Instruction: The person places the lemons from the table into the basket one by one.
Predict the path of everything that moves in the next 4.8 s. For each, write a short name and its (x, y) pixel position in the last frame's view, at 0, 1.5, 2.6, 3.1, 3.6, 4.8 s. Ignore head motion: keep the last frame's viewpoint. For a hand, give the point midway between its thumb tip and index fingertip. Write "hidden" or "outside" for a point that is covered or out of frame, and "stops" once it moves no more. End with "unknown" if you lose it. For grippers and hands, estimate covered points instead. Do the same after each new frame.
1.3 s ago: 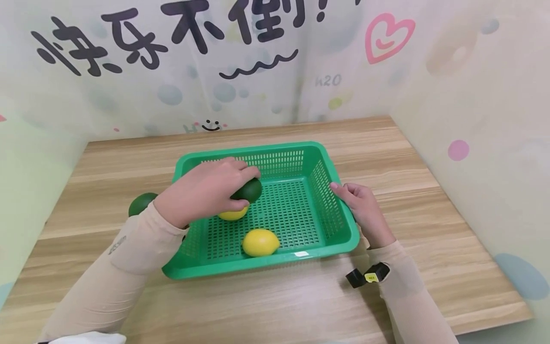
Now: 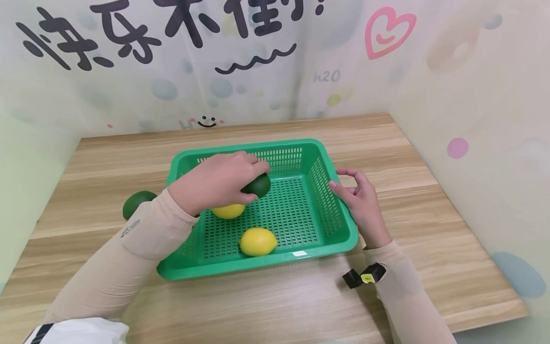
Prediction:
dark green lemon: (255, 184) (263, 182) (265, 183) (269, 183) stops
left hand: (258, 189) (266, 189) (268, 186) (273, 187) (272, 191) (274, 186)

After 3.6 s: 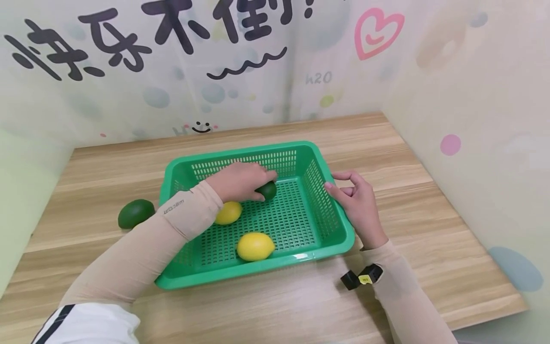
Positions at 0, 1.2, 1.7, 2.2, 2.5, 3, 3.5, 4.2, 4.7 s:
left hand: (267, 194) (269, 189) (269, 182) (269, 176) (267, 177) (257, 168) (233, 165) (219, 173) (209, 174)

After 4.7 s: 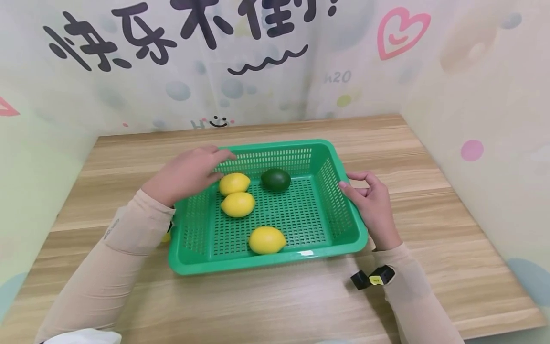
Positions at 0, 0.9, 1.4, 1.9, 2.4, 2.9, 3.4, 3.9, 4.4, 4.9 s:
dark green lemon: (158, 202) (158, 202) (158, 202) (158, 202) (158, 202) (154, 199) (153, 196) (150, 195) (143, 188) (143, 185)
left hand: (227, 168) (198, 165) (187, 171) (169, 183) (160, 190) (157, 196) (157, 195) (156, 194) (151, 189) (149, 185)

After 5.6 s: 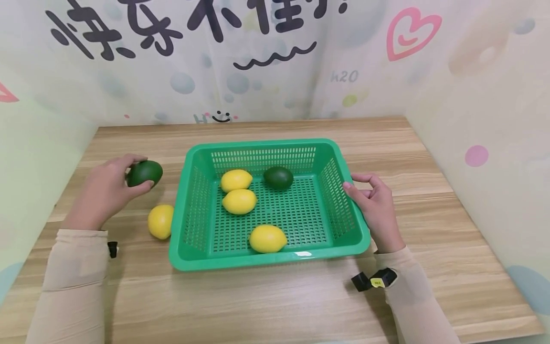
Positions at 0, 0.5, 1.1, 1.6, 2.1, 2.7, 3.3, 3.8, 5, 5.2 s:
dark green lemon: (144, 174) (145, 168) (153, 165) (156, 163) (168, 160) (175, 161) (182, 159) (189, 159) (211, 159) (215, 157)
left hand: (149, 171) (149, 166) (156, 163) (160, 162) (173, 160) (179, 160) (186, 158) (194, 157) (216, 158) (221, 156)

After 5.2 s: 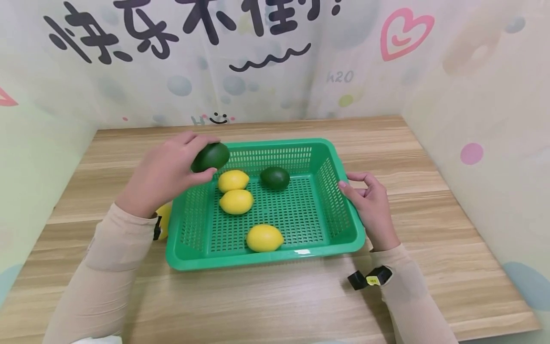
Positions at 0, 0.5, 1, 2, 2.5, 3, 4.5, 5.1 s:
dark green lemon: (211, 158) (218, 160) (224, 160) (238, 158) (250, 163) (257, 163) (290, 176) (297, 181)
left hand: (217, 157) (223, 159) (229, 159) (246, 158) (256, 163) (262, 164) (291, 177) (298, 181)

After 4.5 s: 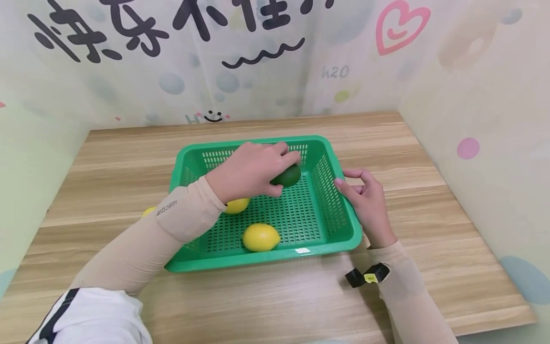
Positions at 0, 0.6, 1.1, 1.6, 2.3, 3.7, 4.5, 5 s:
dark green lemon: (284, 175) (292, 179) (293, 184) (295, 188) stops
left hand: (286, 176) (293, 179) (295, 185) (297, 189) (300, 191) (292, 183) (253, 167) (234, 160)

